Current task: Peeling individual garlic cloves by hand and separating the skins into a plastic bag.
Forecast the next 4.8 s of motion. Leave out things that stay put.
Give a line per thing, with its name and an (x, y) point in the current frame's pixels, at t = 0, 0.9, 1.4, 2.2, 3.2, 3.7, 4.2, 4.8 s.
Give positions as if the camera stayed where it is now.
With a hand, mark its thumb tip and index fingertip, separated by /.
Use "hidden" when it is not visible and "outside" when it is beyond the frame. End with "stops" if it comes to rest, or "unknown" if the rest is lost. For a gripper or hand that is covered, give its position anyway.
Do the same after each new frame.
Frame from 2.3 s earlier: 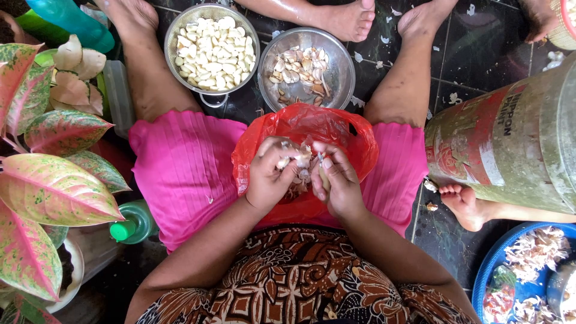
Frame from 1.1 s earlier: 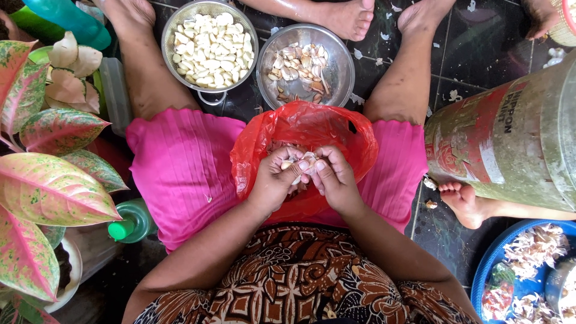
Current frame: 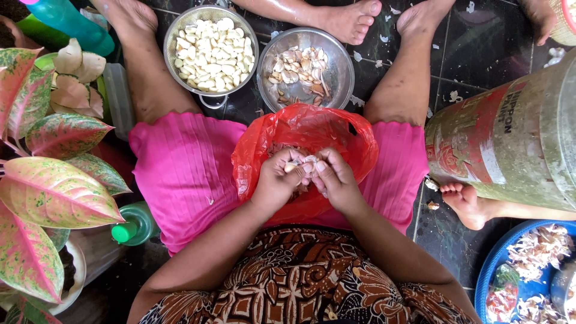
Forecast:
small bunch of garlic cloves: (299, 164) (298, 162) (295, 158) (291, 159) stops
left hand: (310, 165)/(305, 163) (315, 166)/(308, 151) (303, 155)/(302, 155) (304, 160)/(297, 153) (306, 159)/(298, 150) (302, 162)/(298, 150) (296, 161)/(292, 150) (303, 161)/(290, 148)
right hand: (321, 162)/(314, 162) (323, 155)/(317, 156) (320, 155)/(314, 154) (320, 160)/(316, 140) (315, 161)/(309, 154) (322, 156)/(316, 149) (313, 163)/(308, 142) (315, 162)/(309, 154)

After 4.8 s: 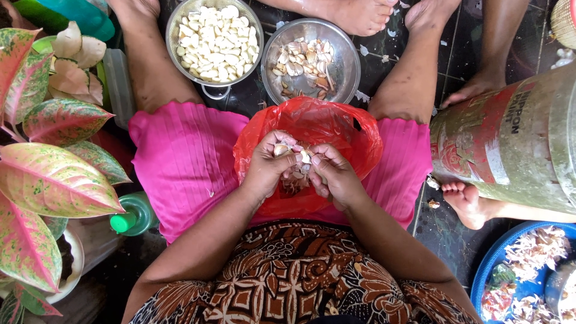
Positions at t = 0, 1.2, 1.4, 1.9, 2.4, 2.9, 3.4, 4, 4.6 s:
left hand: (304, 156)/(291, 143) (301, 152)/(296, 149) (308, 158)/(298, 144) (300, 152)/(298, 145) (302, 159)/(293, 148) (304, 161)/(297, 152) (304, 161)/(297, 149) (304, 161)/(296, 152) (293, 150)/(286, 141)

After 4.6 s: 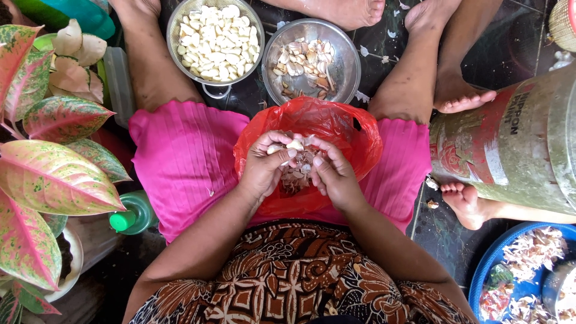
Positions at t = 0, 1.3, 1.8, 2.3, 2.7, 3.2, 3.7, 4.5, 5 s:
left hand: (296, 150)/(288, 141) (303, 156)/(296, 148) (304, 159)/(297, 150) (302, 155)/(297, 140) (307, 160)/(298, 151) (307, 156)/(297, 149) (300, 150)/(295, 142) (290, 142)/(285, 134) (294, 142)/(296, 139)

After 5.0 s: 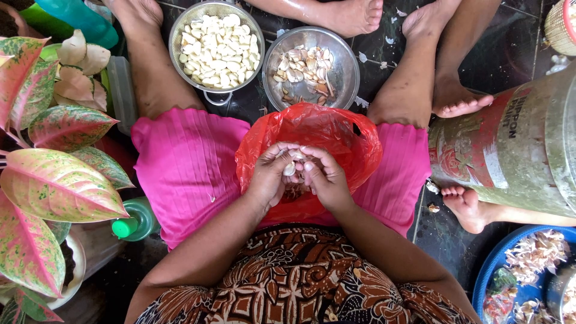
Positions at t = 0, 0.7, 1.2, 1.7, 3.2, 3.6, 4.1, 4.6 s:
small bunch of garlic cloves: (292, 162) (296, 162) (219, 99) hidden hidden hidden hidden hidden
piece of garlic bulb: hidden hidden hidden hidden (252, 192) (288, 183) (332, 213) (327, 208)
small paring knife: (323, 172) (324, 169) (334, 157) (319, 152) (333, 150) (346, 189) (354, 224) (349, 214)
left hand: (295, 149)/(297, 146) (302, 160)/(296, 150) (226, 92)/(222, 79) (255, 107)/(257, 108) (251, 208)/(251, 176) (290, 197)/(284, 165) (334, 229)/(323, 195) (339, 223)/(323, 189)
right hand: (307, 164)/(305, 148) (326, 151)/(320, 144) (322, 156)/(323, 157) (304, 152)/(306, 145) (325, 148)/(322, 144) (344, 169)/(333, 163) (362, 226)/(348, 200) (349, 218)/(334, 193)

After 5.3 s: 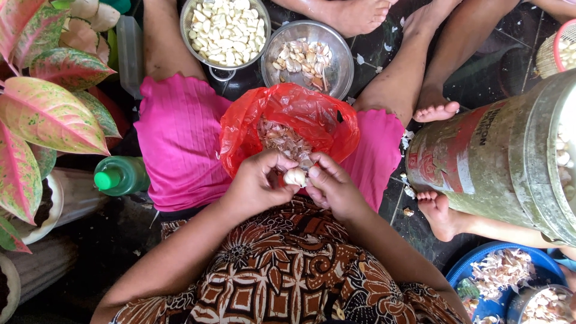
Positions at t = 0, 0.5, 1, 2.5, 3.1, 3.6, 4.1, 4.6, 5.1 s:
piece of garlic bulb: (295, 176) (275, 162) (283, 160) (287, 170) (287, 157) (286, 159) (285, 161) (283, 167) (283, 172)
left hand: (296, 187)/(293, 166) (263, 170)/(288, 146) (284, 157)/(283, 152) (293, 167)/(284, 163) (298, 168)/(295, 151) (167, 225)/(140, 231) (293, 169)/(283, 153) (295, 172)/(287, 161) (292, 175)/(284, 168)
right hand: (315, 168)/(306, 160) (328, 158)/(312, 150) (306, 171)/(297, 144) (301, 166)/(299, 159) (306, 152)/(300, 147) (328, 154)/(317, 146) (305, 168)/(298, 151) (308, 165)/(298, 156) (300, 161)/(287, 159)

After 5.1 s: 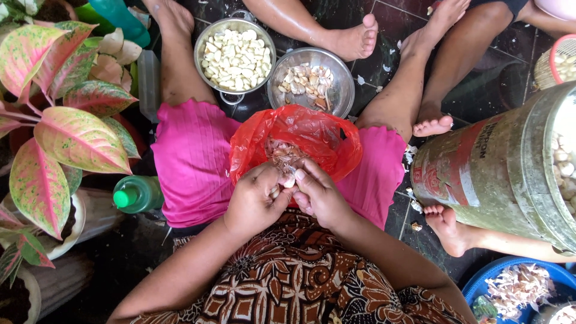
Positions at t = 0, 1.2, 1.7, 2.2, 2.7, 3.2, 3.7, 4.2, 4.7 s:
left hand: (292, 185)/(285, 179) (295, 182)/(292, 172) (282, 172)/(282, 158) (290, 178)/(284, 164) (285, 175)/(281, 161) (287, 174)/(282, 164) (288, 180)/(282, 167) (289, 181)/(282, 171) (285, 175)/(285, 165)
right hand: (301, 173)/(289, 172) (304, 174)/(298, 175) (306, 170)/(300, 147) (302, 175)/(294, 166) (303, 176)/(295, 167) (302, 175)/(298, 168) (298, 178)/(291, 167) (299, 176)/(293, 167) (303, 175)/(296, 167)

